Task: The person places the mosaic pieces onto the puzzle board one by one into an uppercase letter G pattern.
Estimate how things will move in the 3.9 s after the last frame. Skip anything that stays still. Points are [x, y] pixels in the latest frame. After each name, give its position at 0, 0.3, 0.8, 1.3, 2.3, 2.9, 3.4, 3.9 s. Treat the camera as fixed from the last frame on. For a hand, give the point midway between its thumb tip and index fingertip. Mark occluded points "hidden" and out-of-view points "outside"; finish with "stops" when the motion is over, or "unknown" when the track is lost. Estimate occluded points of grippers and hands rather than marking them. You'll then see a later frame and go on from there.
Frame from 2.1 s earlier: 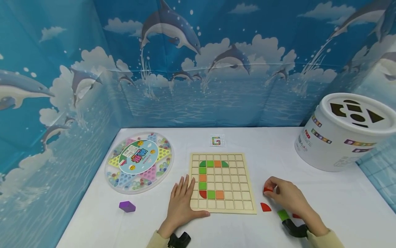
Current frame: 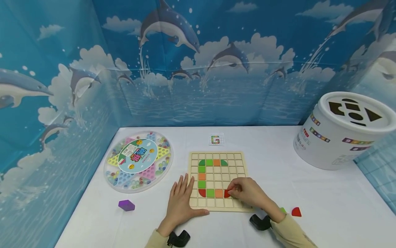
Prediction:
right hand: [234, 192] [233, 191] [232, 193] [233, 193] [268, 183] [298, 201] [288, 213] [289, 208]

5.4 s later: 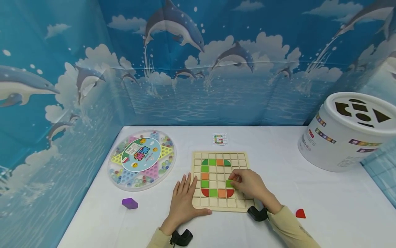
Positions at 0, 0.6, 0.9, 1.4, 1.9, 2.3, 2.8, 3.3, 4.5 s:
red quarter-circle mosaic piece: [301, 214] [301, 214] [301, 214] [301, 214] [301, 214] [300, 212] [295, 207] [293, 207] [247, 179]
right hand: [236, 183] [236, 184] [236, 184] [236, 183] [269, 188] [298, 210] [298, 210] [297, 209] [252, 181]

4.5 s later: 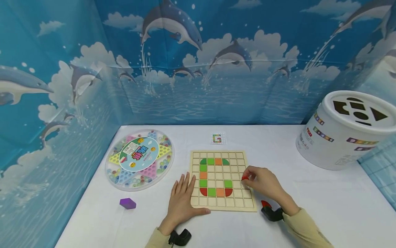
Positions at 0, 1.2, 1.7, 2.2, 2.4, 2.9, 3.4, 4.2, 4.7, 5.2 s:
red quarter-circle mosaic piece: [246, 178] [227, 176] stops
red quarter-circle mosaic piece: [265, 204] [265, 204] [265, 204] [265, 204] [265, 204] [266, 205] [267, 202] [266, 196] [244, 178] [224, 172]
right hand: [250, 180] [234, 175] [239, 178] [271, 184] [272, 196] [269, 207] [270, 203] [267, 198] [249, 181] [230, 172]

